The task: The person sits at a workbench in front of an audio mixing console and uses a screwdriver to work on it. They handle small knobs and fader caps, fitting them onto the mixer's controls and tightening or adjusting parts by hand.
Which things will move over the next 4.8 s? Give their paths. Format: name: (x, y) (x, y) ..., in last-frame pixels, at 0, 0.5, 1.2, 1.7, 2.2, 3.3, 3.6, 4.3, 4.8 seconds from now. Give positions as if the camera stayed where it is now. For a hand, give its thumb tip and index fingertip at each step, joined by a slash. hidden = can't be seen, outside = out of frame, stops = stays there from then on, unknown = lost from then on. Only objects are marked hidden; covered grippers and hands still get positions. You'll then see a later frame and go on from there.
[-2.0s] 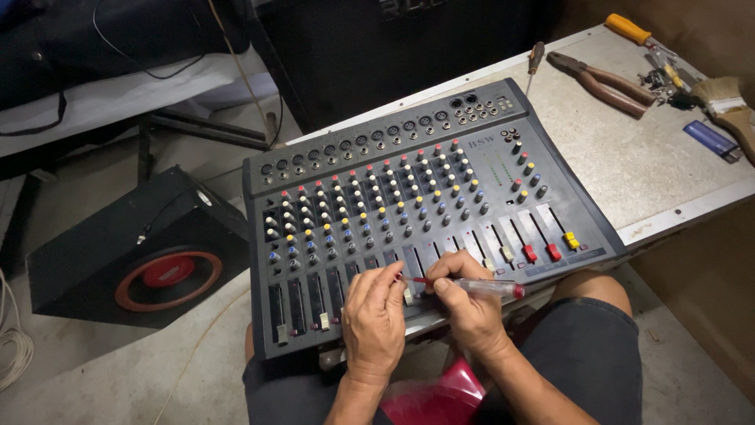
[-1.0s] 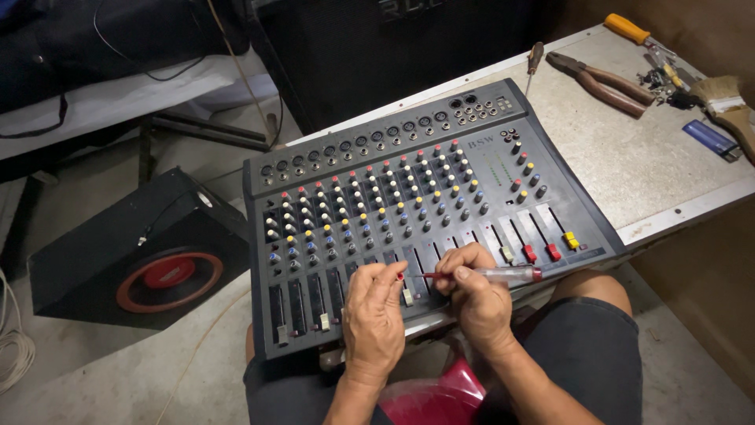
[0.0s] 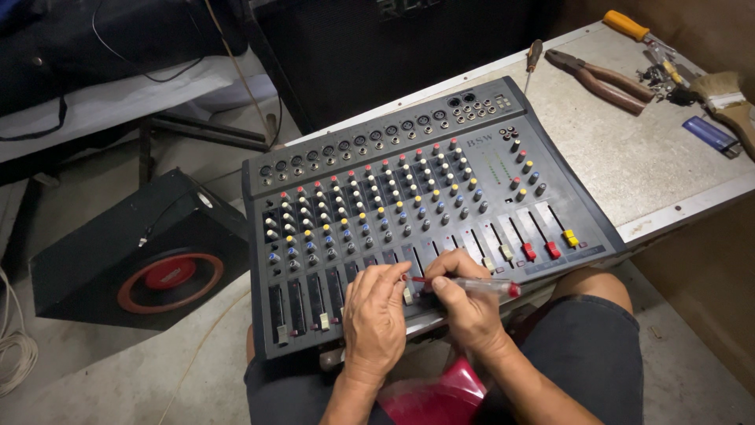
clear-handled tester screwdriver with red cap: (462, 284) (453, 289) (458, 287) (460, 287) (466, 283) (466, 288) (457, 289) (470, 279) (475, 274)
left hand: (403, 282)/(407, 265) (406, 289)/(406, 268) (406, 292)/(406, 270) (409, 294)/(408, 275) (411, 296)/(407, 277) (404, 293)/(408, 269) (403, 289)/(403, 270) stops
right hand: (437, 279)/(435, 280) (429, 285)/(429, 284) (433, 284)/(434, 288) (435, 285)/(438, 290) (443, 282)/(446, 287) (439, 283)/(439, 287) (430, 285)/(432, 290) (454, 275)/(449, 279) (459, 270)/(450, 274)

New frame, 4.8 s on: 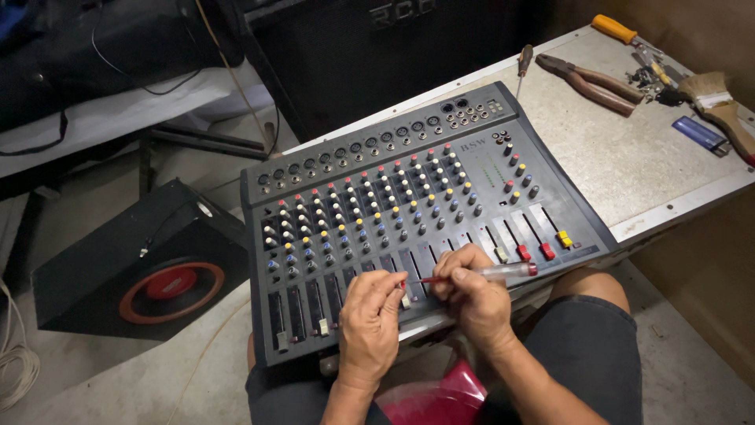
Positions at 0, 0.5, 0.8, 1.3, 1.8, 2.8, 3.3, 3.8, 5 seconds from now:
clear-handled tester screwdriver with red cap: (473, 275) (472, 279) (481, 282) (496, 350) outside outside outside (430, 372) outside
small grey mixer knob with red core: (401, 283) (399, 283) (388, 276) (339, 329) outside outside outside outside (282, 418)
left hand: (400, 291)/(402, 276) (398, 291)/(398, 277) (385, 285)/(390, 270) (333, 344)/(330, 322) outside outside outside outside/(281, 411) (258, 424)/(275, 400)
right hand: (457, 272)/(449, 276) (452, 275)/(436, 268) (435, 275)/(439, 270) (422, 352)/(421, 329) outside outside outside (363, 395)/(367, 389) outside

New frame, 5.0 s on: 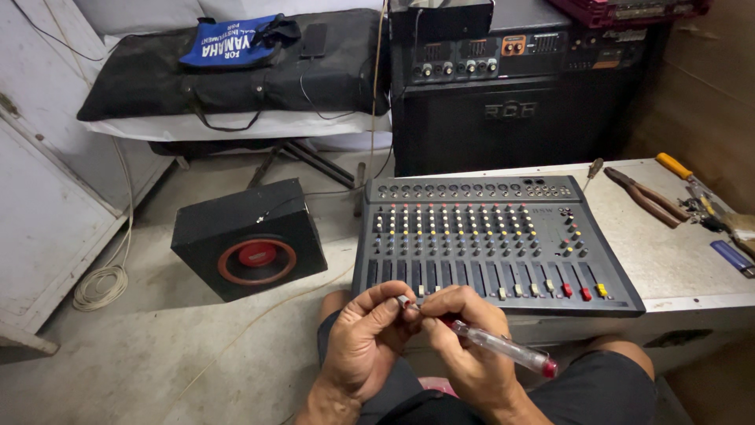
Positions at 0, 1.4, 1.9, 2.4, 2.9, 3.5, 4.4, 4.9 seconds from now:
clear-handled tester screwdriver with red cap: (477, 335) (472, 342) (457, 344) (496, 316) (453, 332) (452, 336) (468, 339) (472, 334)
right hand: (429, 320)/(429, 312) (428, 323)/(429, 318) (422, 320)/(426, 314) (455, 314)/(455, 315) (417, 317)/(422, 297) (411, 316)/(416, 296) (437, 309)/(426, 290) (429, 321)/(436, 309)

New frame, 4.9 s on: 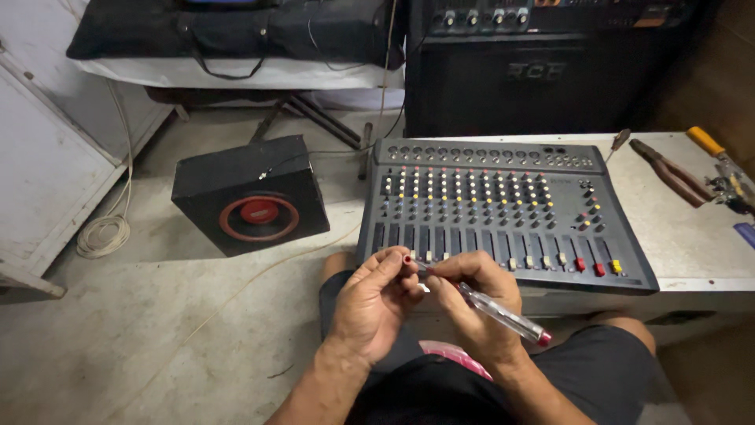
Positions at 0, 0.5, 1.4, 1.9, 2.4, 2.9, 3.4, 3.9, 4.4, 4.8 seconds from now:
clear-handled tester screwdriver with red cap: (478, 300) (474, 298) (463, 306) (472, 295) (489, 288) (482, 302) (471, 300) stops
left hand: (391, 254)/(402, 254) (400, 260)/(411, 257) (402, 265)/(408, 259) (397, 268)/(400, 265) (393, 264)/(398, 255) (394, 264)/(400, 256) (399, 265)/(403, 256) stops
right hand: (434, 285)/(442, 273) (431, 283)/(440, 274) (431, 283)/(434, 274) (439, 282)/(437, 281) (469, 272)/(461, 273) (457, 286)/(452, 281) (441, 282)/(438, 278) stops

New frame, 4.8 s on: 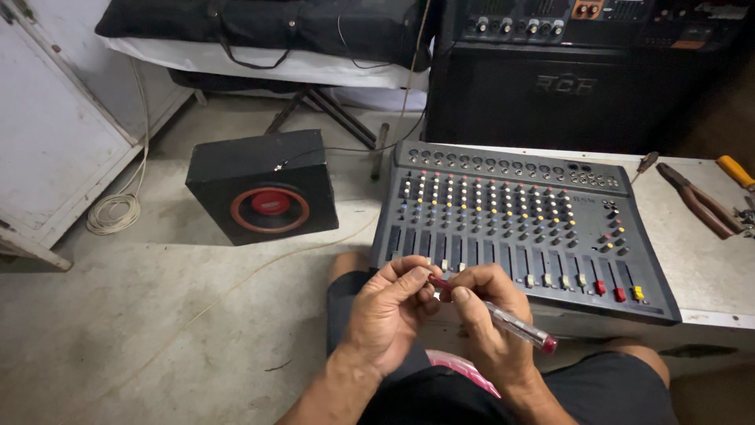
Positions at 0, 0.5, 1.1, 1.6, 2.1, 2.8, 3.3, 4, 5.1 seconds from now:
clear-handled tester screwdriver with red cap: (487, 309) (491, 307) (518, 285) (530, 280) (555, 302) (542, 313) (561, 297) (629, 254) (661, 268)
small grey mixer knob with red core: (431, 276) (433, 276) (415, 268) (429, 252) (463, 239) (491, 254) (491, 262) (497, 255) (571, 266)
left hand: (419, 270)/(422, 265) (417, 271)/(421, 264) (400, 263)/(404, 260) (416, 243)/(425, 242) (449, 231)/(459, 240) (478, 242)/(488, 257) (483, 244)/(488, 250) (485, 250)/(495, 249) (566, 266)/(567, 264)
right hand: (460, 291)/(456, 286) (465, 289)/(460, 285) (503, 265)/(495, 268) (522, 265)/(505, 251) (536, 287)/(541, 279) (522, 300)/(527, 291) (560, 289)/(551, 293) (632, 255)/(636, 237) (668, 284)/(678, 286)

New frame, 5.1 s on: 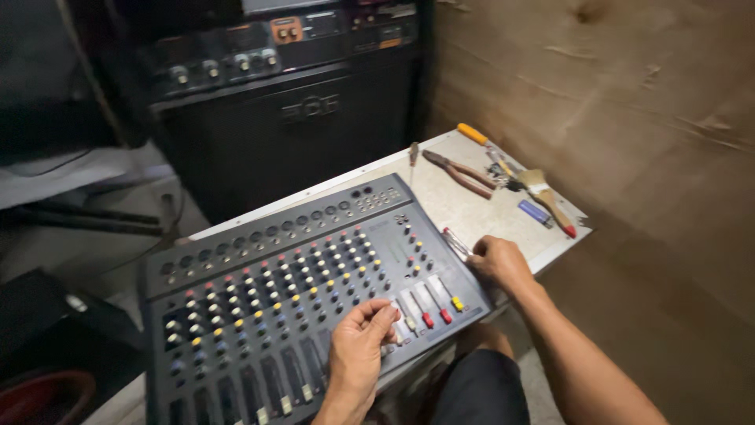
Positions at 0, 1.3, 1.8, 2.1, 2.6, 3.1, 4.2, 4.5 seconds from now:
small grey mixer knob with red core: (393, 307) (200, 307) (201, 303) (204, 301) (202, 305) stops
left hand: (388, 311)/(390, 305) (197, 313)/(190, 307) (186, 310)/(180, 308) (194, 315)/(188, 302) (194, 319)/(194, 303) stops
right hand: (470, 260)/(477, 255) (206, 317)/(200, 306) (210, 303)/(207, 292) (211, 300)/(209, 289) (209, 306)/(207, 297) (211, 307)/(210, 299) stops

